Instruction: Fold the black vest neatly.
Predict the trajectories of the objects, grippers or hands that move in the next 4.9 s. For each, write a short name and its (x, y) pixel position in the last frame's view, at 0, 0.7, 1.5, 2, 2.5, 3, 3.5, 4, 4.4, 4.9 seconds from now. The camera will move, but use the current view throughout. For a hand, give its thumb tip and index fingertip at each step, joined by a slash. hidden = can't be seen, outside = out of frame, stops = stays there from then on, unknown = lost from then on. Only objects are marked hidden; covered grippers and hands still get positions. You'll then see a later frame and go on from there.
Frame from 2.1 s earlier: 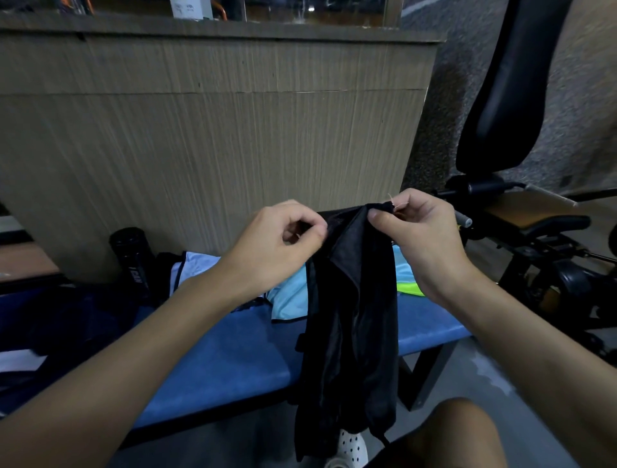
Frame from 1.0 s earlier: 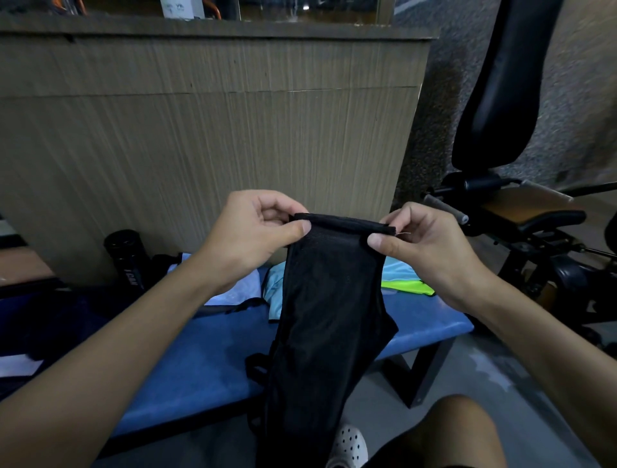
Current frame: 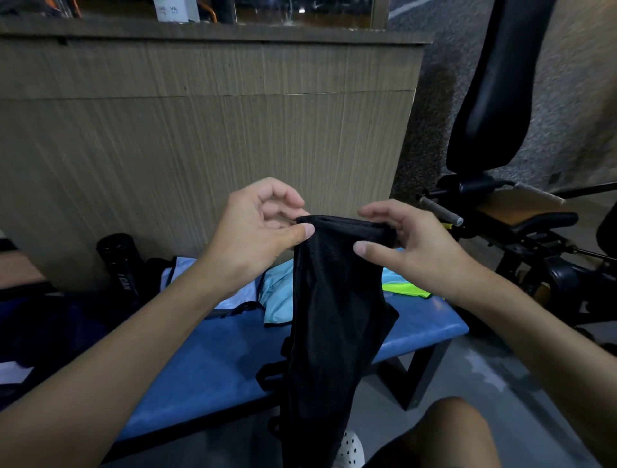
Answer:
black vest: (333, 333) (323, 341) (324, 332) (300, 309) (242, 281) (327, 299) (340, 309) (328, 290) (314, 306) (308, 314)
left hand: (310, 231)/(302, 209) (307, 241)/(291, 215) (314, 251)/(324, 265) (284, 274)/(285, 290) (265, 214)/(250, 215) (348, 253)/(338, 256) (351, 263)/(345, 257) (251, 309)/(255, 306) (211, 358)/(210, 349) (219, 362)/(216, 341)
right hand: (356, 245)/(356, 225) (335, 230)/(336, 235) (338, 206)/(342, 211) (382, 174)/(384, 183) (379, 201)/(383, 220) (422, 237)/(425, 248) (393, 265)/(414, 249) (294, 317)/(291, 309) (272, 360)/(270, 362) (253, 350)/(245, 331)

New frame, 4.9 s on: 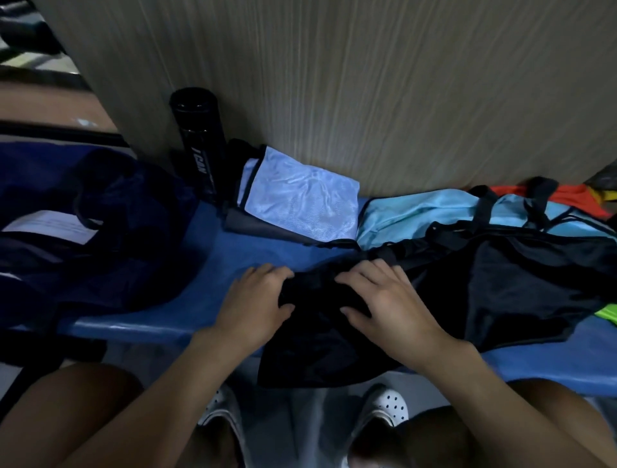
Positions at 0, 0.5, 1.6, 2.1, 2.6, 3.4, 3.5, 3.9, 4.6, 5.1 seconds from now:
black vest: (439, 294) (427, 293) (428, 292) (430, 292) (426, 288) (427, 288) (427, 287) (429, 286) (430, 286) (434, 293)
left hand: (294, 305)/(294, 276) (293, 255)/(284, 269) (303, 268)/(305, 265) (307, 272)/(312, 253) (299, 243)/(296, 254) (303, 241)/(304, 256) (303, 235)/(291, 258) (314, 235)/(298, 259) (313, 241)/(308, 256) (313, 250)/(307, 263)
right hand: (343, 311)/(337, 282) (321, 278)/(323, 244) (372, 328)/(353, 323) (338, 302)/(339, 293) (342, 308)/(341, 301) (343, 295)/(344, 290) (341, 296)/(341, 286) (336, 273)/(346, 271) (340, 256)/(343, 244) (361, 359)/(353, 334)

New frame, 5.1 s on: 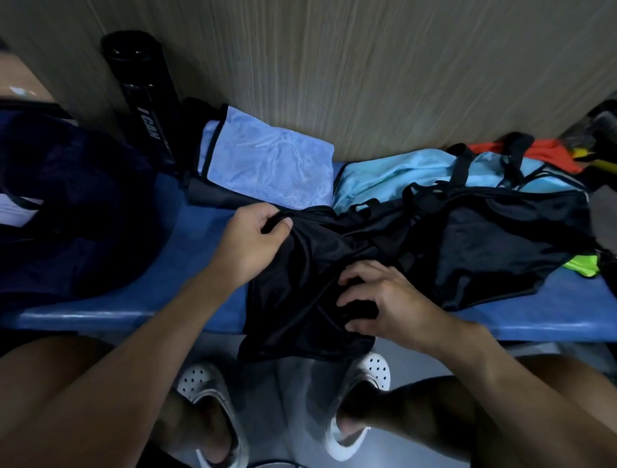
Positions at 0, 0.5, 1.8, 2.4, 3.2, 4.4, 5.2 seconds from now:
black vest: (415, 256) (416, 255) (417, 252) (421, 254) (427, 254) (422, 255) (402, 258)
left hand: (287, 219)/(282, 233) (289, 217)/(293, 218) (305, 235)/(306, 231) (296, 248)/(289, 239) (305, 251)/(310, 235) (277, 237)/(277, 213) (252, 218)/(255, 203)
right hand: (343, 327)/(334, 303) (321, 282)/(318, 246) (322, 226)/(317, 226) (364, 278)/(352, 277) (368, 274)/(354, 272) (355, 257)/(340, 250) (295, 227)/(284, 228)

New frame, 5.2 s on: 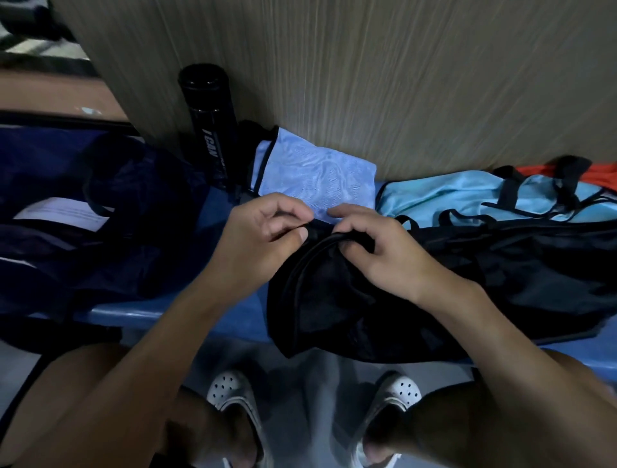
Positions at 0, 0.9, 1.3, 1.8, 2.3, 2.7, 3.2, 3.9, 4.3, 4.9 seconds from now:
black vest: (453, 280) (429, 288) (430, 292) (429, 293) (419, 295) (401, 295) (400, 292) (442, 288) (463, 290) (481, 284)
left hand: (303, 233)/(310, 220) (254, 249)/(244, 259) (276, 268)/(273, 259) (260, 281)/(266, 249) (290, 298)/(292, 259) (308, 291)/(310, 255) (415, 293)/(413, 281) (515, 255)/(498, 250) (593, 253)/outside (613, 231)/(615, 234)
right hand: (342, 244)/(331, 244) (335, 261)/(329, 235) (348, 301)/(347, 276) (350, 304)/(354, 255) (345, 303)/(338, 271) (377, 285)/(386, 265) (453, 286)/(457, 288) (577, 296)/(581, 289) (609, 283)/outside outside

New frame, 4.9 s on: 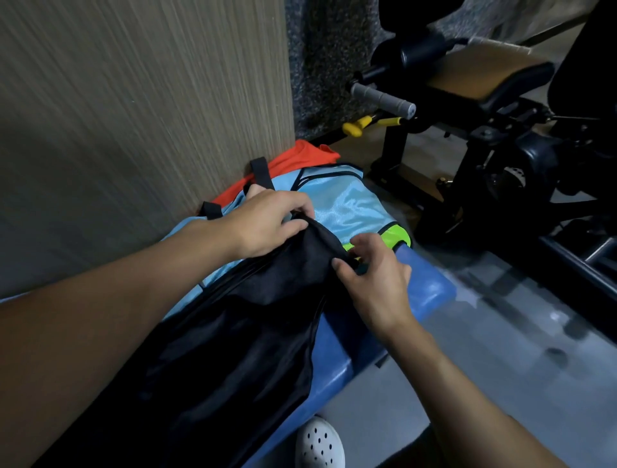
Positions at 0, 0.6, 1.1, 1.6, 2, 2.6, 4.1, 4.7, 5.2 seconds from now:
black vest: (222, 357) (179, 387) outside outside (125, 467) (120, 467) (142, 394) (134, 410) (122, 402)
left hand: (307, 217)/(311, 218) (273, 230)/(286, 227) (165, 354)/(181, 352) (210, 324)/(228, 284) (224, 309)/(220, 294) (215, 284)/(213, 276) (159, 255)/(164, 241) outside outside
right hand: (334, 255)/(347, 245) (323, 290)/(323, 284) (267, 385)/(263, 356) (268, 325)/(286, 305) (268, 340)/(279, 329) (282, 330)/(294, 334) (256, 278)/(266, 256) outside outside

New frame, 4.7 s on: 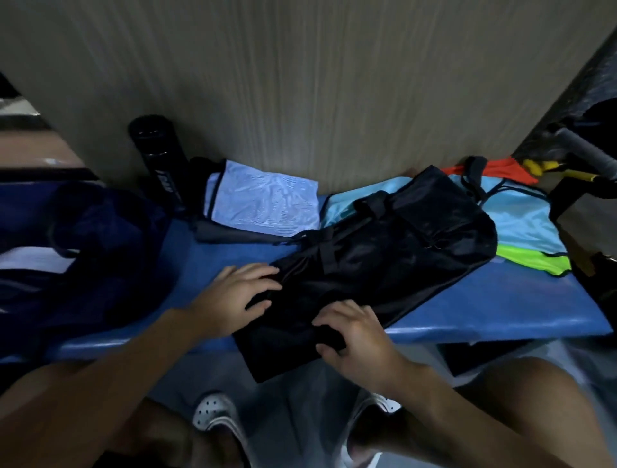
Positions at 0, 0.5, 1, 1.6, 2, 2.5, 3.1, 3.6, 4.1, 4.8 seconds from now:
black vest: (371, 265) (366, 258) (361, 258) (381, 250) (392, 246) (405, 251) (409, 247) (419, 250) (438, 247) (406, 293)
left hand: (271, 300)/(281, 287) (258, 288)/(267, 275) (230, 299)/(253, 290) (274, 282)/(271, 280) (332, 232)/(334, 218) (388, 220)/(385, 206) (338, 254)/(343, 232) (334, 244)/(343, 236) (364, 286)/(375, 266) (373, 257)/(381, 256)
right hand: (317, 345)/(311, 324) (281, 374)/(269, 330) (286, 311)/(284, 319) (307, 282)/(311, 280) (400, 258)/(402, 261) (443, 251)/(452, 251) (361, 333)/(364, 310) (419, 320)/(428, 322) (450, 308)/(457, 309) (467, 278)/(468, 273)

